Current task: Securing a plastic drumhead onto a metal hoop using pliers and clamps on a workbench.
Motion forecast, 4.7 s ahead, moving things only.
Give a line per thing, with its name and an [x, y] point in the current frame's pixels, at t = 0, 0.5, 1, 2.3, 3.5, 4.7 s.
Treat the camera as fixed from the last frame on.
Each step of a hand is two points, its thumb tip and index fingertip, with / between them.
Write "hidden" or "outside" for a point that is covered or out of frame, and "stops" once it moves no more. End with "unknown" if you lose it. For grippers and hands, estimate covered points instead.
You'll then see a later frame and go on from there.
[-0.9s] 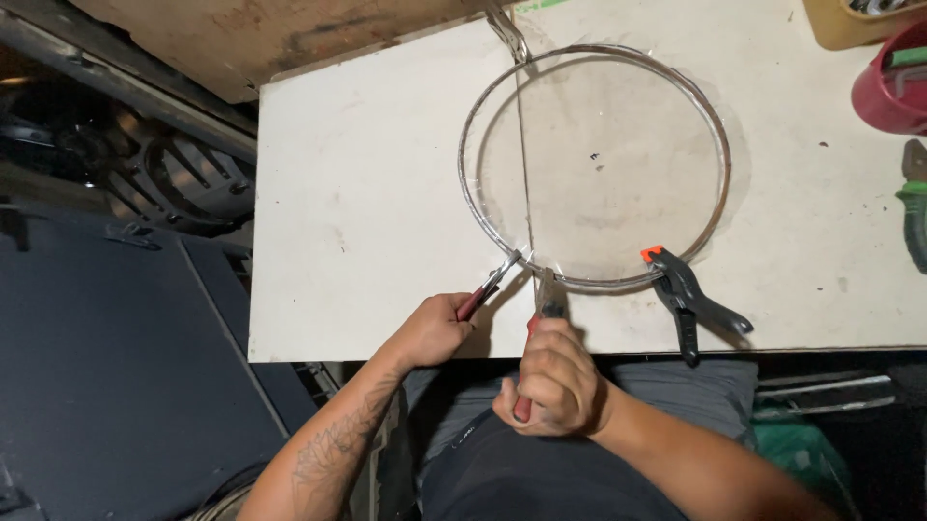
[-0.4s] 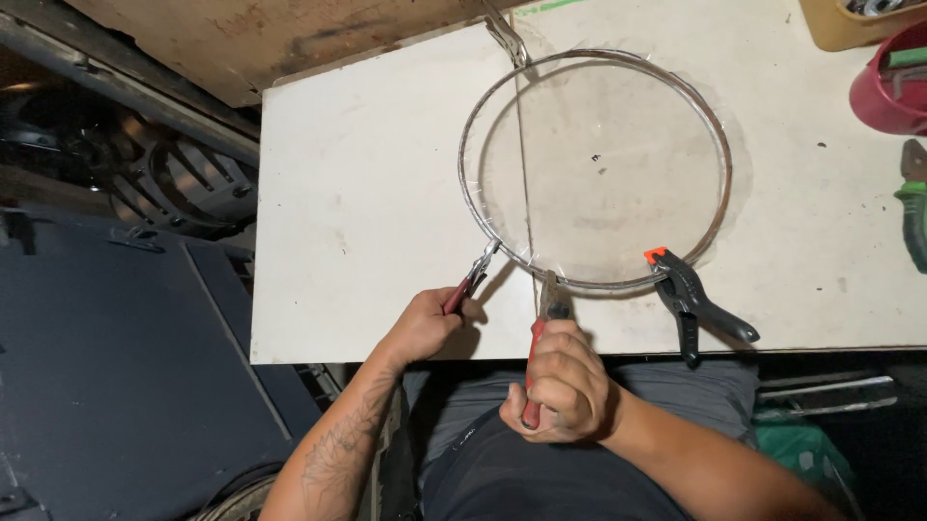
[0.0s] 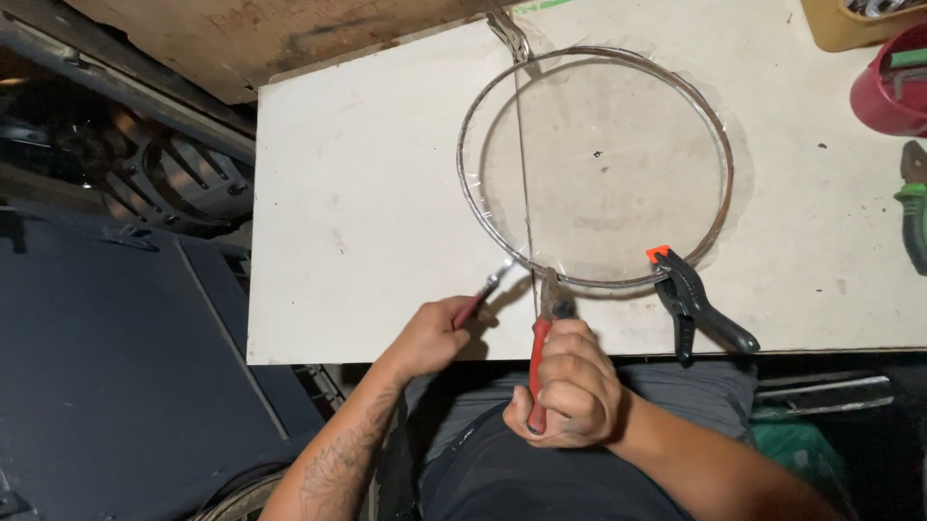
silver slip-joint pliers with dark red handles: [481, 295] [495, 294] [499, 305] [482, 286] [473, 274] [424, 265]
dark combination pliers with red handles: [547, 326] [535, 319] [561, 320] [589, 305] [611, 366] [493, 493]
left hand: [464, 336]/[493, 317] [470, 334]/[479, 336] [488, 341]/[509, 331] [463, 326]/[486, 319] [458, 313]/[454, 314] [517, 329]/[525, 343]
right hand: [521, 386]/[550, 399] [516, 377]/[537, 391] [514, 385]/[541, 400] [520, 378]/[549, 396] [515, 377]/[537, 386] [474, 385]/[462, 358]

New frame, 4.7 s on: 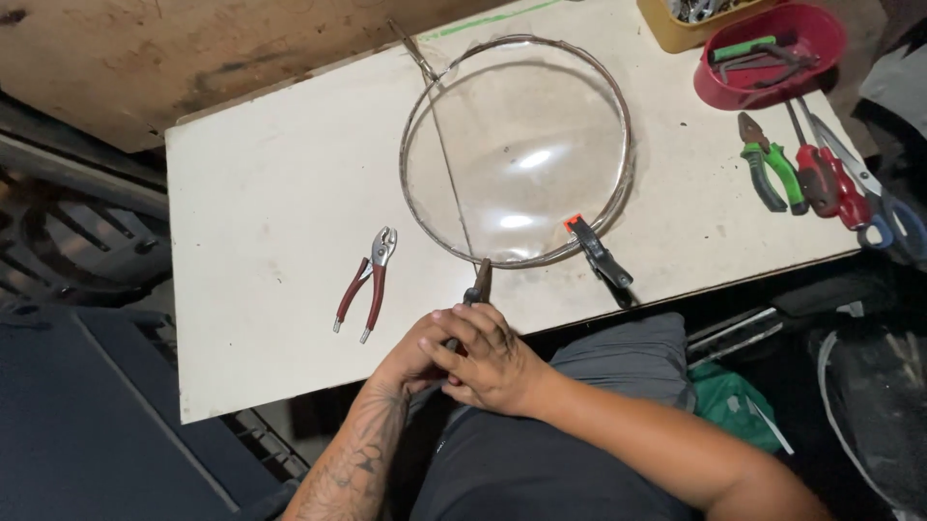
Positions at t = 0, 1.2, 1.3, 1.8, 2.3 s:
metal hoop with clear plastic drumhead: [516, 151] [512, 153] [512, 154] [517, 164] [508, 200]
dark combination pliers with red handles: [474, 301] [405, 303] [403, 303] [362, 328] [362, 328]
black spring clamp with orange tips: [600, 259] [596, 259] [597, 260] [596, 278] [579, 333]
left hand: [469, 315]/[479, 328] [414, 347]/[411, 335] [406, 346]/[404, 328] [427, 332]/[421, 317] [536, 365]/[522, 359]
right hand: [438, 372]/[422, 343] [612, 191]/[610, 190] [606, 193]/[607, 188] [605, 214]/[612, 205] [593, 261]/[601, 250]

